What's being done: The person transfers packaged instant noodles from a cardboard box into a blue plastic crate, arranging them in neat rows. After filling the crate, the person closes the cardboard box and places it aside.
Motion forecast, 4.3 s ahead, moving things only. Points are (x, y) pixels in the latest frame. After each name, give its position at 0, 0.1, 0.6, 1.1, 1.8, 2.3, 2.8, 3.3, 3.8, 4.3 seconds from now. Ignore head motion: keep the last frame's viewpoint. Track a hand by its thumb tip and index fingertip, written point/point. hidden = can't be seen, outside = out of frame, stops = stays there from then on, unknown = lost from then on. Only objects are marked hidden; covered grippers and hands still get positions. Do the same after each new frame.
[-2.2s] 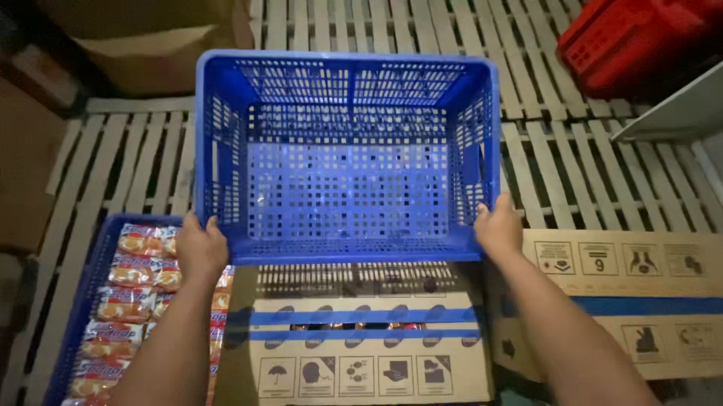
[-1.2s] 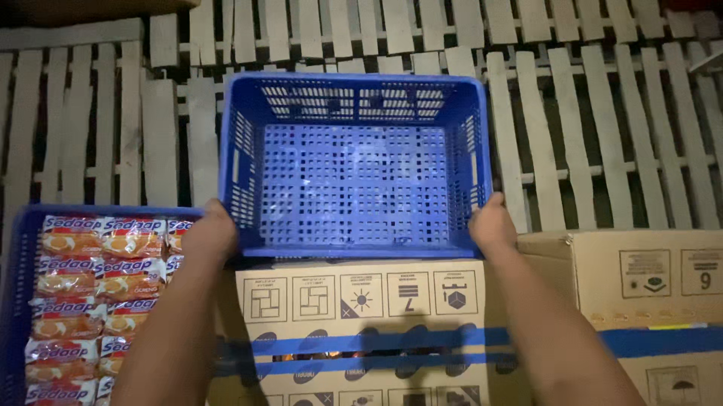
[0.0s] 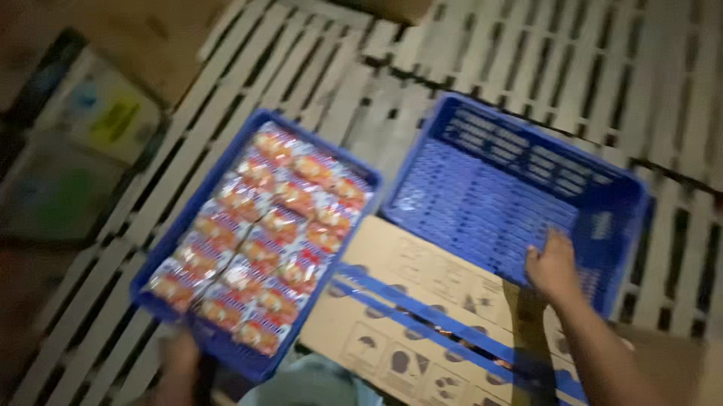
blue crate of noodle packets: (260, 242) (260, 242) (262, 243) (262, 247) (196, 220) (350, 270) (484, 342) (468, 348) (467, 339) (473, 326)
left hand: (189, 331)/(196, 345) (193, 326)/(199, 342) (202, 334)/(204, 347) (207, 338)/(190, 349) (168, 337)/(174, 342) (74, 299)/(91, 297) (323, 270)/(318, 243) (338, 274)/(325, 255) (331, 265)/(311, 266) (343, 248)/(320, 248)
right hand: (528, 249)/(549, 230) (507, 231)/(522, 211) (388, 178)/(381, 170) (349, 172)/(366, 169) (264, 145)/(292, 151) (632, 385)/(647, 398) outside outside outside outside

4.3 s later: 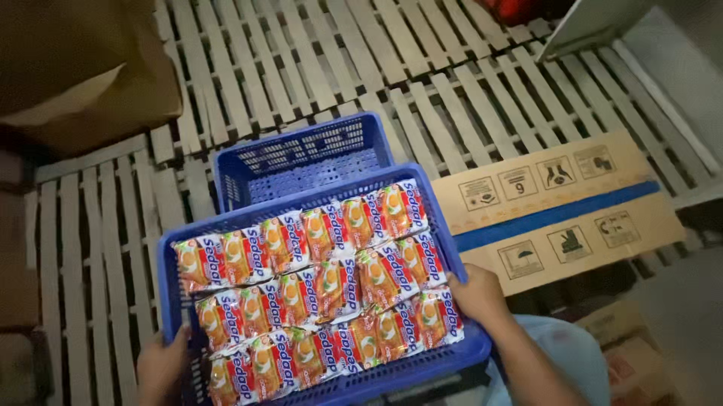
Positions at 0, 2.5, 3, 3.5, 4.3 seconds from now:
blue crate of noodle packets: (322, 299) (327, 340) stops
open cardboard box with red and blue print: hidden outside outside outside (565, 247)
right hand: (450, 283)/(454, 289) outside outside outside (681, 304)/(654, 289)

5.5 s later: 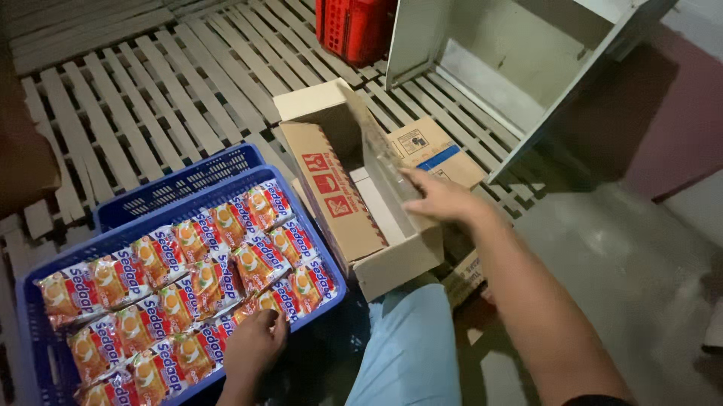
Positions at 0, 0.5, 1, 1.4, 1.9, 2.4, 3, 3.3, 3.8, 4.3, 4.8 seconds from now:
left hand: (286, 319)/(281, 328) (283, 324)/(276, 334) (275, 299)/(273, 300) (379, 224)/(376, 221) (340, 217)/(319, 220) (336, 227)/(315, 205) (341, 232)/(317, 211) (338, 228)/(314, 206) (340, 235)/(317, 213) (342, 232)/(313, 215) (348, 226)/(319, 211)
right hand: (405, 216)/(399, 176) (445, 200)/(436, 195) (420, 204)/(415, 207) (421, 203)/(420, 206) (422, 203)/(421, 205) (423, 202)/(425, 199) (423, 195)/(424, 193) (425, 193)/(426, 190) (423, 200)/(425, 196) (419, 195)/(420, 194) (426, 199)/(427, 203)

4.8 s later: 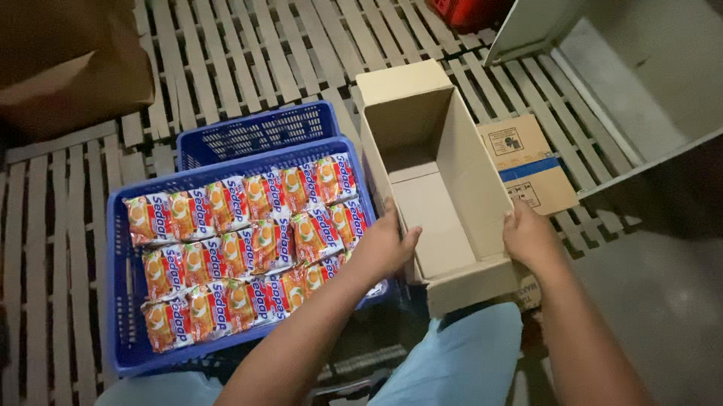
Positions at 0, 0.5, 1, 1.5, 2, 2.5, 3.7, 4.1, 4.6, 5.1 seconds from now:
Sedaap instant noodle packet: (272, 245) (272, 245) (272, 245) (272, 245) (272, 245) (272, 245) (231, 266) (211, 268) (241, 283) (351, 279)
left hand: (420, 232)/(391, 204) (303, 298)/(286, 275) (216, 329)/(211, 323) (214, 329)/(209, 326) (216, 328)/(213, 326) (232, 294)/(230, 292) (212, 271)/(204, 250) (202, 287)/(173, 277) (228, 305)/(207, 287) (263, 323)/(259, 306)
right hand: (513, 222)/(509, 224) (519, 246)/(533, 225) (344, 294)/(345, 273) (385, 282)/(392, 269) (417, 278)/(426, 252) (425, 278)/(437, 260) (419, 271)/(434, 248) (401, 269)/(426, 242) (296, 317)/(259, 304) (379, 310)/(372, 275)

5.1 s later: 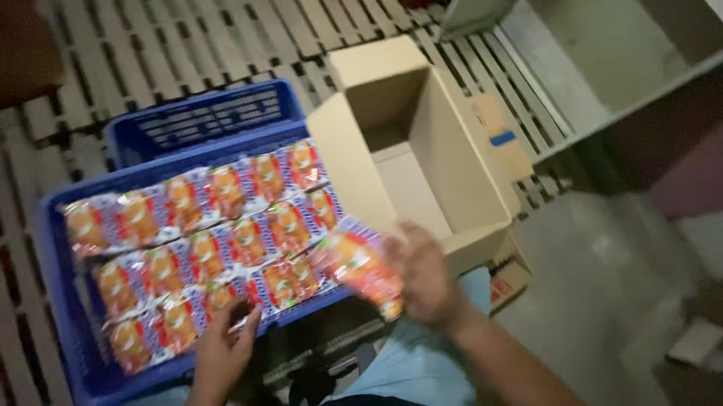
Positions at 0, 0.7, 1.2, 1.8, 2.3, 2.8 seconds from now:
Sedaap instant noodle packet: (361, 265) (444, 232) (430, 251) (450, 224) (455, 228) (455, 228)
left hand: (257, 321)/(248, 304) (254, 319)/(254, 313) (249, 322)/(240, 308) (265, 316)/(261, 313) (272, 309)/(264, 311) (276, 301)/(268, 305)
right hand: (396, 292)/(386, 259) (461, 238)/(456, 224) (463, 254)/(430, 263) (459, 212)/(451, 204) (391, 254)/(396, 219) (399, 246)/(400, 200)

